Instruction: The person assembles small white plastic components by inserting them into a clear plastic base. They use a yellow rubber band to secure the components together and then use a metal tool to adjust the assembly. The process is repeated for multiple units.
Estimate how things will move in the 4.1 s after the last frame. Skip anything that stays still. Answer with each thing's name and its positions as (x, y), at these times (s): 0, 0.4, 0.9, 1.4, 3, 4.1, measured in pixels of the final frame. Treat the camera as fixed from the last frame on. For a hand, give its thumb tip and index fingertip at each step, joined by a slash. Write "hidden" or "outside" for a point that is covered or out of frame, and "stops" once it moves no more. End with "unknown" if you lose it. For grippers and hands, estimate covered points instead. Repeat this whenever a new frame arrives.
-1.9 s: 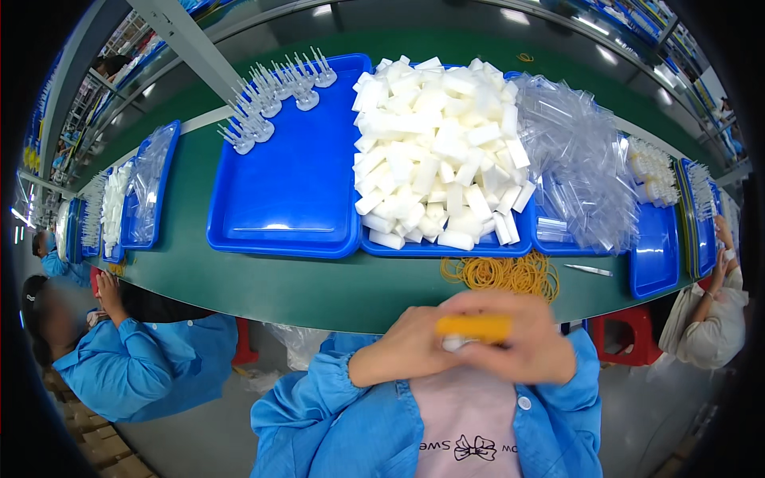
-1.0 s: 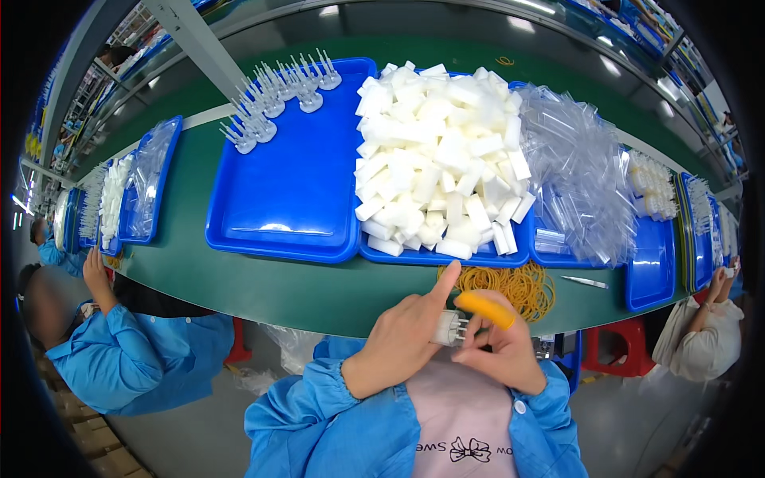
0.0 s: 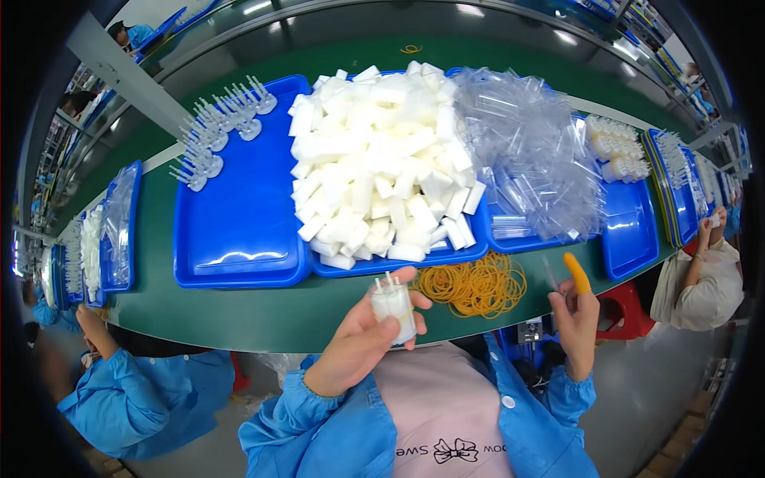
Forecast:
rubber-banded white cylindrical assembly: (393, 311) (399, 320) (423, 327) (420, 332) (429, 340) (426, 341)
metal tweezers: (586, 267) (608, 268) (562, 281) (505, 273) (502, 274) (501, 282)
left hand: (395, 318)/(409, 274) (409, 339)/(419, 281) (444, 353)/(438, 293) (442, 354)/(437, 303) (420, 327)/(443, 315) (415, 325)/(441, 316)
right hand: (557, 295)/(561, 275) (592, 274)/(594, 263) (552, 283)/(536, 280) (471, 299)/(459, 299) (483, 286)/(469, 291) (469, 301)/(458, 298)

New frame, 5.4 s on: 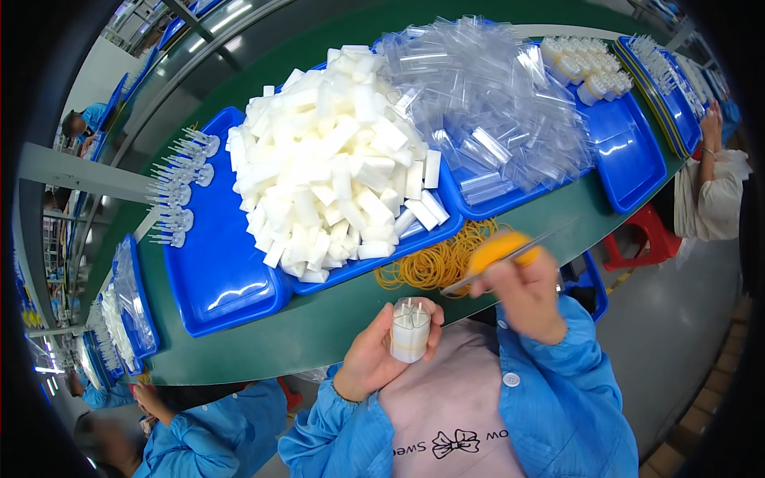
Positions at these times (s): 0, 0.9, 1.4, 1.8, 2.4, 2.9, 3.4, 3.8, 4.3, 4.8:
rubber-banded white cylindrical assembly: (410, 332) (397, 320) (406, 320) (402, 321) (400, 321) (401, 322) (427, 327) (427, 327) (425, 326) (414, 326)
metal tweezers: (502, 261) (559, 206) (559, 206) (559, 206) (559, 206) (556, 221) (497, 270) (492, 276) (490, 267) (490, 261)
left hand: (379, 296)/(430, 298) (357, 295)/(414, 283) (369, 302)/(422, 289) (395, 321)/(407, 276) (395, 330)/(391, 275) (428, 342)/(405, 274) (453, 344)/(433, 279) (452, 343)/(432, 284) (448, 346)/(435, 285) (430, 341)/(431, 290)
right hand: (486, 265)/(477, 260) (498, 324)/(495, 268) (415, 352)/(403, 291) (410, 352)/(395, 296) (515, 259)/(524, 245) (572, 226)/(577, 217) (492, 278)/(485, 260) (476, 289)/(472, 273) (489, 267)/(481, 254) (484, 269)/(479, 253)

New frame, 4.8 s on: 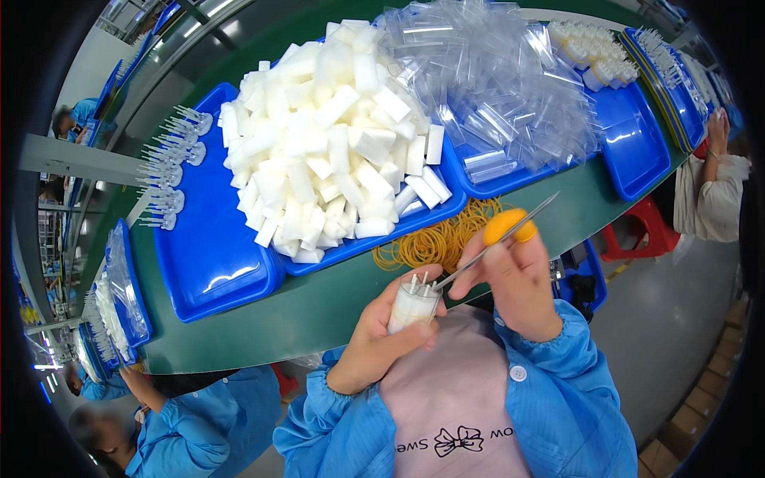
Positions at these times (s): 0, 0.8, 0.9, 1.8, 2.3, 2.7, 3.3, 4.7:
rubber-banded white cylindrical assembly: (414, 310) (419, 295) (427, 298) (431, 309) (436, 308) (440, 307) (440, 319) (445, 325)
metal tweezers: (496, 241) (565, 196) stops
left hand: (432, 326)/(432, 272) (394, 296)/(429, 258) (403, 300)/(436, 267) (406, 309)/(446, 272) (421, 309)/(448, 267) (431, 313)/(450, 272) (421, 313)/(458, 274) (431, 328)/(455, 292)
right hand: (489, 250)/(484, 233) (492, 338)/(493, 249) (459, 359)/(453, 258) (439, 342)/(432, 265) (438, 344)/(431, 267) (439, 344)/(435, 269) (442, 359)/(438, 282) (474, 354)/(452, 256)

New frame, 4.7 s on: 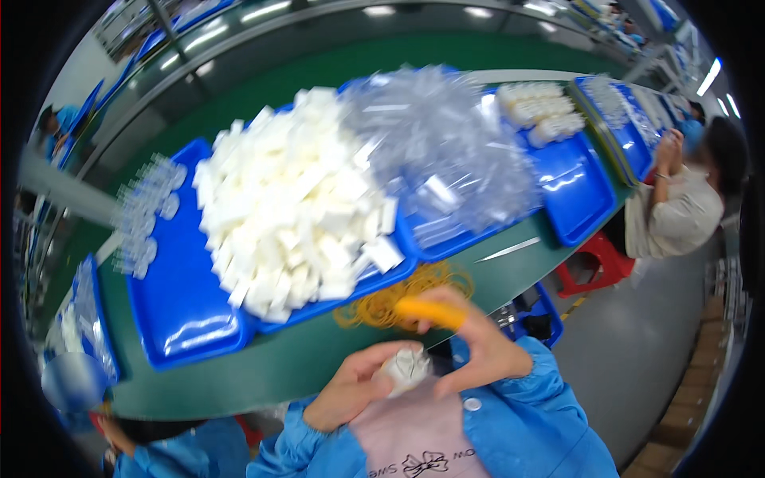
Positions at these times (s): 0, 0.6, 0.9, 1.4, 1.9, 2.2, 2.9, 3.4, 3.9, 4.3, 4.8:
rubber-banded white cylindrical assembly: (404, 372) (549, 135) (535, 137) stops
pronged plastic base: (166, 202) (166, 202) (166, 202) (166, 202) (166, 202) (154, 193) (190, 330) (291, 355) (310, 351) (329, 362) (364, 370)
white foam block: hidden hidden hidden hidden hidden hidden hidden hidden (400, 248) (413, 270) (387, 320)
left hand: (392, 375)/(411, 344) (318, 356)/(331, 338) (293, 367)/(303, 335) (171, 257)/(158, 236) (178, 208)/(170, 190) (169, 202)/(163, 192) (183, 360)/(177, 338) (291, 371)/(272, 364) (308, 374)/(291, 360) (322, 382)/(309, 371) (359, 393)/(354, 375)
right hand: (431, 394)/(407, 314) (553, 145)/(564, 124) (539, 134)/(551, 116) (493, 176)/(495, 153) (374, 205)/(373, 171) (381, 194)/(384, 173) (486, 276)/(490, 262) (403, 250)/(411, 219) (396, 264)/(413, 251) (413, 271)/(409, 247) (396, 301)/(381, 287)

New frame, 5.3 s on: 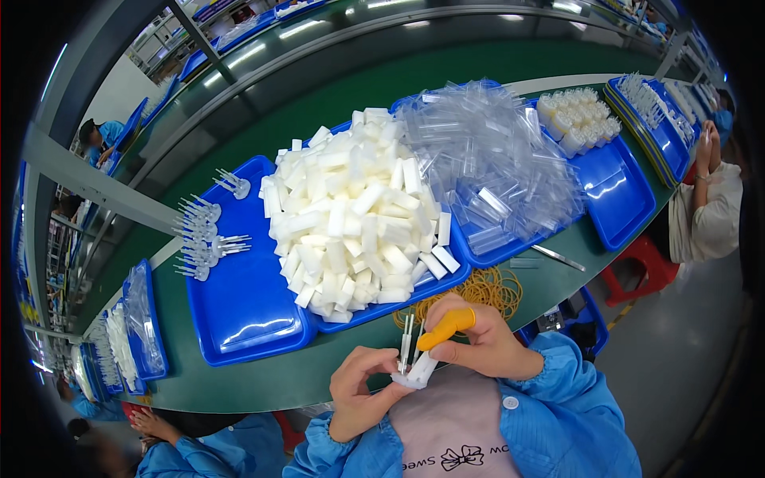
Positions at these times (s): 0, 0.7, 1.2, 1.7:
pronged plastic base: (411, 361) (385, 344) (383, 347) (391, 364)
white foam block: (423, 366) (393, 335) (391, 338) (404, 362)
white foam block: hidden (385, 248) (401, 252) (438, 294)
left hand: (413, 381)/(399, 357) (385, 365)/(372, 350) (383, 368)/(370, 351) (380, 383)/(378, 376)
right hand: (432, 356)/(425, 341) (412, 253)/(405, 235) (417, 260)/(410, 241) (454, 283)/(431, 266)

